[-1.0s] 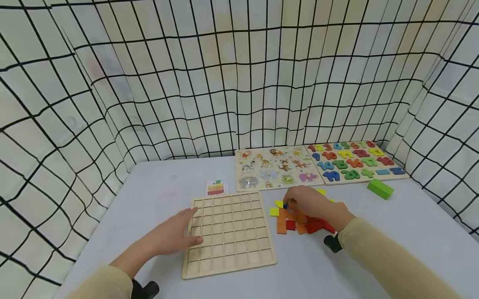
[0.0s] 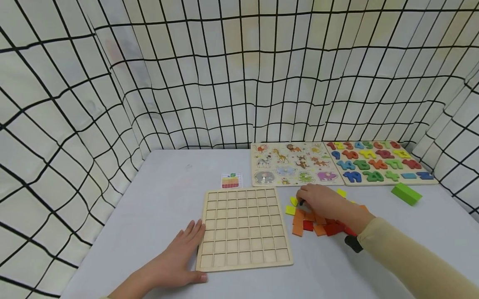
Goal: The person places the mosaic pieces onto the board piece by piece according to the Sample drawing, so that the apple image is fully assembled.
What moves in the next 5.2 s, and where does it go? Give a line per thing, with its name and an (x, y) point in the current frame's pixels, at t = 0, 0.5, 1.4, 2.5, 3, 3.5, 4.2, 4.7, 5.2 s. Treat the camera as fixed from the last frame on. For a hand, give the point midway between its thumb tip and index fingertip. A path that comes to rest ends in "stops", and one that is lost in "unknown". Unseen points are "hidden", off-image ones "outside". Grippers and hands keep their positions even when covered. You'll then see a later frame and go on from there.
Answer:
dark blue mosaic piece: (301, 203) (252, 199) (232, 205) stops
green quarter-circle mosaic piece: (305, 196) (305, 196) (305, 196) (305, 196) (302, 196) (276, 193) (242, 195) stops
right hand: (289, 204) (240, 196) (224, 202) (292, 190) (291, 196) (268, 191) (232, 191) (232, 194) (241, 195)

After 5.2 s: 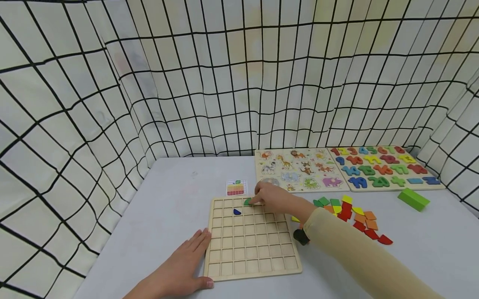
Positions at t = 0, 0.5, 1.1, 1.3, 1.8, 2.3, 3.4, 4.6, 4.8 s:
green square mosaic piece: (324, 201) (324, 201) (324, 201) (325, 199) (326, 201) (328, 200) (261, 198) (257, 201) (257, 201)
right hand: (247, 201) (286, 193) (306, 204) (308, 204) (312, 203) (315, 202) (253, 195) (250, 197) (256, 194)

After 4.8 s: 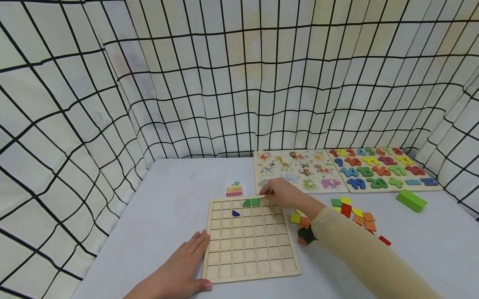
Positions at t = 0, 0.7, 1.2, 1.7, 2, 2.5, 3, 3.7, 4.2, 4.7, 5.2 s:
green quarter-circle mosaic piece: (316, 204) (316, 205) (316, 205) (313, 203) (304, 198) (275, 200) (257, 204) (257, 210) stops
right hand: (254, 195) (303, 201) (303, 205) (302, 204) (292, 200) (264, 202) (248, 205) (248, 206) (247, 208) (249, 209) (293, 191)

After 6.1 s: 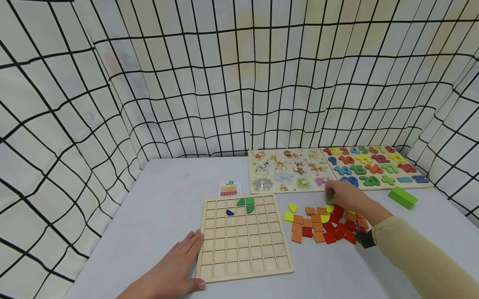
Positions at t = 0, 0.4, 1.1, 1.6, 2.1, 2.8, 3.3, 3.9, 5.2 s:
green square mosaic piece: (329, 199) (311, 193) (248, 204) (241, 208) stops
right hand: (316, 201) (301, 193) (240, 200) (231, 206) (230, 208) (250, 196) (293, 195) (295, 208) (295, 209)

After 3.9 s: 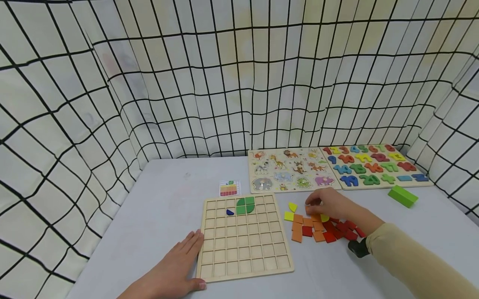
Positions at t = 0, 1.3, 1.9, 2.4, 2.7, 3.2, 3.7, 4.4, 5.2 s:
orange square mosaic piece: (310, 209) (308, 208) (295, 206) (267, 208) (253, 211) (285, 197) (297, 201) stops
yellow quarter-circle mosaic piece: (293, 207) (293, 207) (293, 207) (293, 207) (293, 207) (293, 207) (293, 207) (290, 204) (225, 217)
right hand: (295, 208) (295, 209) (284, 204) (257, 208) (246, 210) (273, 196) (283, 199) (279, 205) (218, 213)

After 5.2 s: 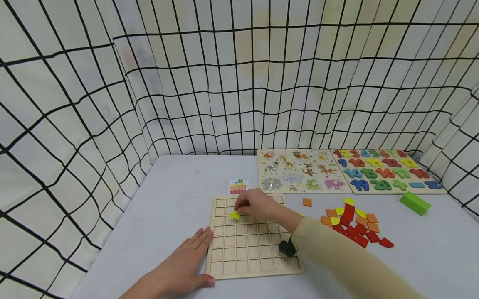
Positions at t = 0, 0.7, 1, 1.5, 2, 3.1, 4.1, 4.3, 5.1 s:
yellow quarter-circle mosaic piece: (235, 215) (219, 222) stops
yellow square mosaic piece: (298, 217) (298, 217) (298, 217) (298, 217) (298, 217) (298, 217) (297, 216) (297, 216) (242, 216)
right hand: (227, 211) (209, 218) (211, 219) (235, 208) (298, 204) (311, 220) (288, 216) (286, 218) (233, 214)

